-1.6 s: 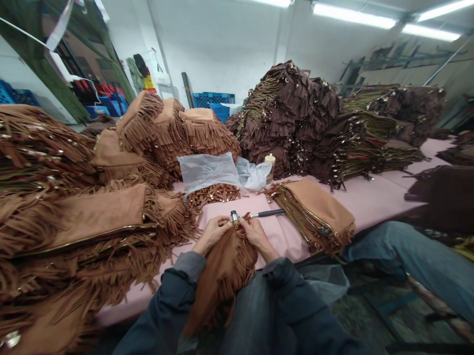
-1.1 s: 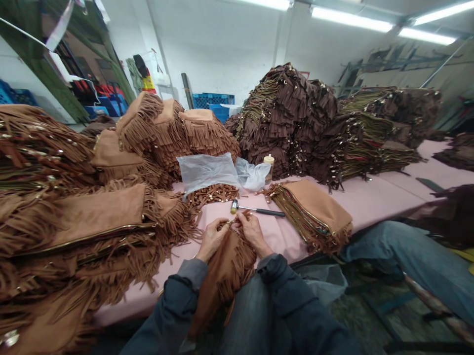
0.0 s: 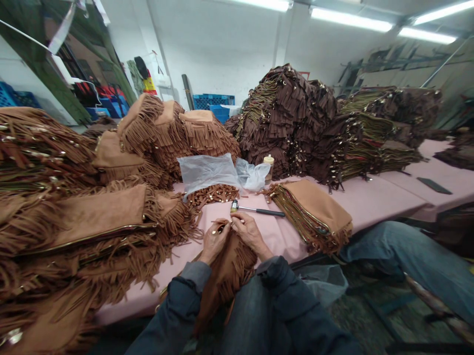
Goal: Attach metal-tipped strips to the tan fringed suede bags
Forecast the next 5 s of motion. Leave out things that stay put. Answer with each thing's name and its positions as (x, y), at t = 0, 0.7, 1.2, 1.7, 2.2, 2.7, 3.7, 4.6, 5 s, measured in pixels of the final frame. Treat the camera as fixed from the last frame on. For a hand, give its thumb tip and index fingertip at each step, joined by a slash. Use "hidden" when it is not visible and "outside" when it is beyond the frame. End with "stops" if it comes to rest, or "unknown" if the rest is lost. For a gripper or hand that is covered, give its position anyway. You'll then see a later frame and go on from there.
small mallet with black grip: (257, 211) (257, 211) (255, 218) (258, 227) (265, 226) stops
tan fringed suede bag: (225, 271) (230, 267) (232, 268) (232, 268) (231, 269) (236, 271) (317, 172) (314, 204) (314, 204)
tan fringed suede bag: (98, 218) (98, 218) (98, 218) (98, 218) (98, 218) (98, 218) (98, 218) (65, 249) (163, 281)
left hand: (230, 225)/(230, 223) (232, 226)/(232, 228) (231, 227)/(231, 228) (231, 227)/(231, 229) (230, 227)/(231, 228) (226, 250)/(224, 238) (209, 247)/(209, 241) (154, 236)/(157, 233) (208, 244)/(215, 233)
right hand: (233, 220)/(229, 218) (240, 219)/(237, 218) (253, 217)/(254, 218) (255, 229)/(250, 222) (258, 224)/(255, 220) (242, 240)/(240, 226) (335, 196)/(326, 183) unknown

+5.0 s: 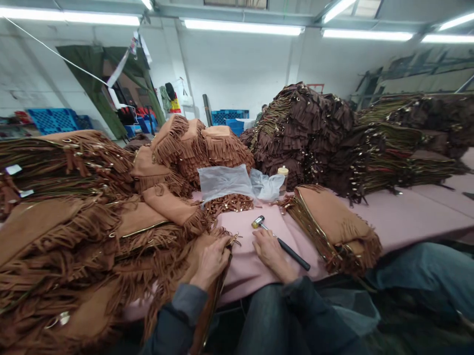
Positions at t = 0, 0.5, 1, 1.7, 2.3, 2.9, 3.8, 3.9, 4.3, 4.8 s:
tan fringed suede bag: (191, 276) (200, 257) (193, 259) (196, 267) (198, 264) (199, 265) (200, 265) (200, 264) (205, 261) (209, 261)
metal-tipped suede strip: hidden hidden (239, 213) (241, 231) (250, 231) (246, 230) (244, 235) (244, 235) (244, 234) (250, 232)
left hand: (224, 250)/(230, 240) (237, 236)/(237, 237) (233, 235)/(234, 230) (238, 239)/(239, 234) (235, 238)/(237, 233) (240, 237)/(239, 236) (242, 242)/(243, 236) (243, 242)/(244, 237) (244, 237)/(244, 235) (247, 237)/(246, 238)
right hand: (256, 243)/(253, 237) (243, 211)/(244, 211) (244, 215)/(241, 217) (240, 242)/(237, 233) (250, 226)/(250, 228) (248, 230)/(247, 230) (246, 238)/(243, 237) (246, 239)/(243, 237) (249, 235)/(245, 235) (274, 229)/(274, 228)

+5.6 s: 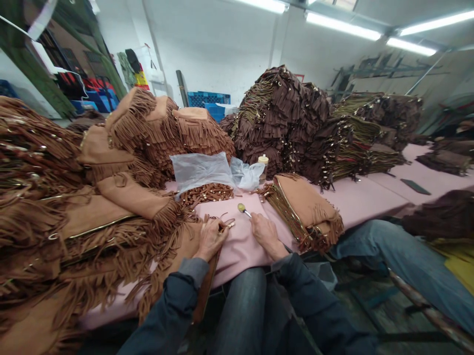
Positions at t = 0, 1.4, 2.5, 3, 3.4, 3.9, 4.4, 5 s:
tan fringed suede bag: (184, 258) (310, 186) (309, 197) (314, 202) stops
tan fringed suede bag: (136, 197) (136, 197) (136, 197) (125, 205) (153, 224) (192, 257) (197, 275) (198, 267)
left hand: (226, 229)/(225, 230) (212, 231)/(212, 228) (211, 236)/(213, 234) (160, 225)/(153, 212) (155, 241)/(156, 236) (242, 336)/(248, 338) (204, 216)/(198, 221) (198, 216)/(199, 218)
right hand: (253, 221)/(252, 220) (320, 164)/(318, 153) (304, 206)/(298, 202) (294, 234)/(291, 225) (240, 255)/(236, 250) (224, 260)/(219, 247) (227, 288)/(214, 272) (213, 201)/(213, 199)

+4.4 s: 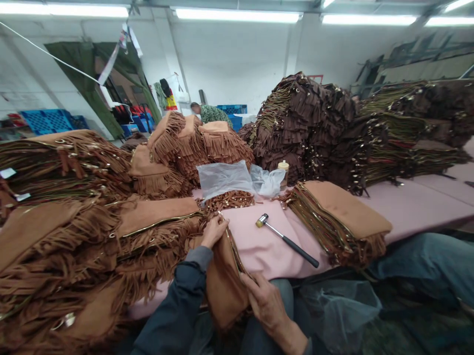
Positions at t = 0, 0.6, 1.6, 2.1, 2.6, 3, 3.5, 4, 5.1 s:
tan fringed suede bag: (224, 276) (227, 271) (220, 241) (222, 254) (224, 269) (225, 282) (225, 284) (223, 282) (221, 284)
right hand: (253, 293)/(240, 276) (236, 206)/(236, 204) (231, 227)/(231, 225) (231, 224)/(237, 220) unknown

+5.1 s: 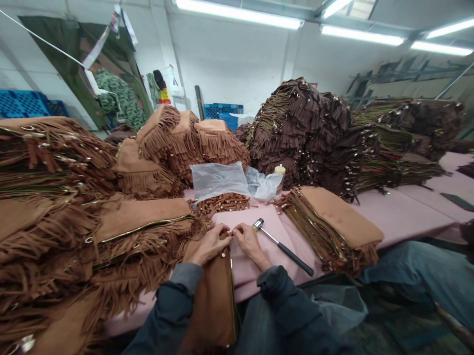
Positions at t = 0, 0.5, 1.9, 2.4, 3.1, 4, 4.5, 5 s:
small mallet with black grip: (279, 245) (280, 243) (266, 240) (268, 248) stops
tan fringed suede bag: (213, 296) (215, 295) (215, 294) (214, 296) (212, 295) (346, 206) (330, 215) (335, 215)
metal-tipped suede strip: (230, 233) (235, 229) (230, 232) (228, 234) (221, 229) hidden hidden hidden
left hand: (230, 237)/(230, 234) (234, 235)/(234, 238) (230, 237)/(230, 235) (225, 238)/(224, 235) (221, 236)/(219, 234) (213, 244)/(214, 241) (202, 248)/(207, 244) (159, 219)/(161, 218)
right hand: (235, 231)/(233, 233) (265, 233)/(266, 232) (255, 230)/(254, 228) (252, 240)/(248, 234) (222, 293)/(225, 271) (324, 204)/(321, 201) (310, 219)/(307, 212) (265, 241)/(263, 235)

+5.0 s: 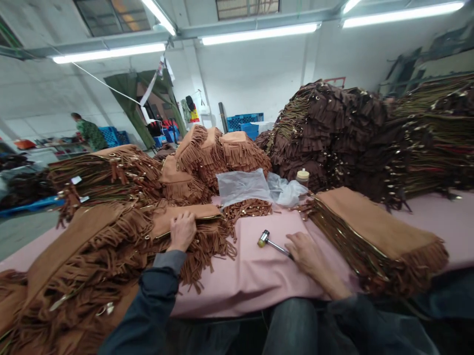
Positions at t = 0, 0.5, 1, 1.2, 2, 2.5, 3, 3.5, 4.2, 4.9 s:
small mallet with black grip: (292, 255) (303, 240) stops
tan fringed suede bag: (185, 219) (226, 271) (213, 268) (211, 264) (208, 271) stops
metal-tipped suede strip: hidden hidden hidden (243, 209) (249, 225) (248, 226) (251, 227) (252, 228) (254, 228) (257, 224)
left hand: (194, 220)/(195, 219) (248, 250)/(242, 249) (242, 231)/(242, 228) (239, 230)/(238, 227) (245, 236)/(247, 235) (247, 238)/(248, 236) (246, 238)/(248, 237) (245, 237)/(246, 238) (245, 236)/(246, 232) (245, 236)/(246, 234)
right hand: (289, 246)/(286, 240) (294, 234)/(291, 232) (268, 222)/(265, 220) (246, 214)/(244, 209) (251, 223)/(251, 226) (248, 226)/(250, 231) (248, 228)/(250, 233) (247, 229)/(248, 235) (253, 231)/(252, 228) (255, 227)/(254, 225)

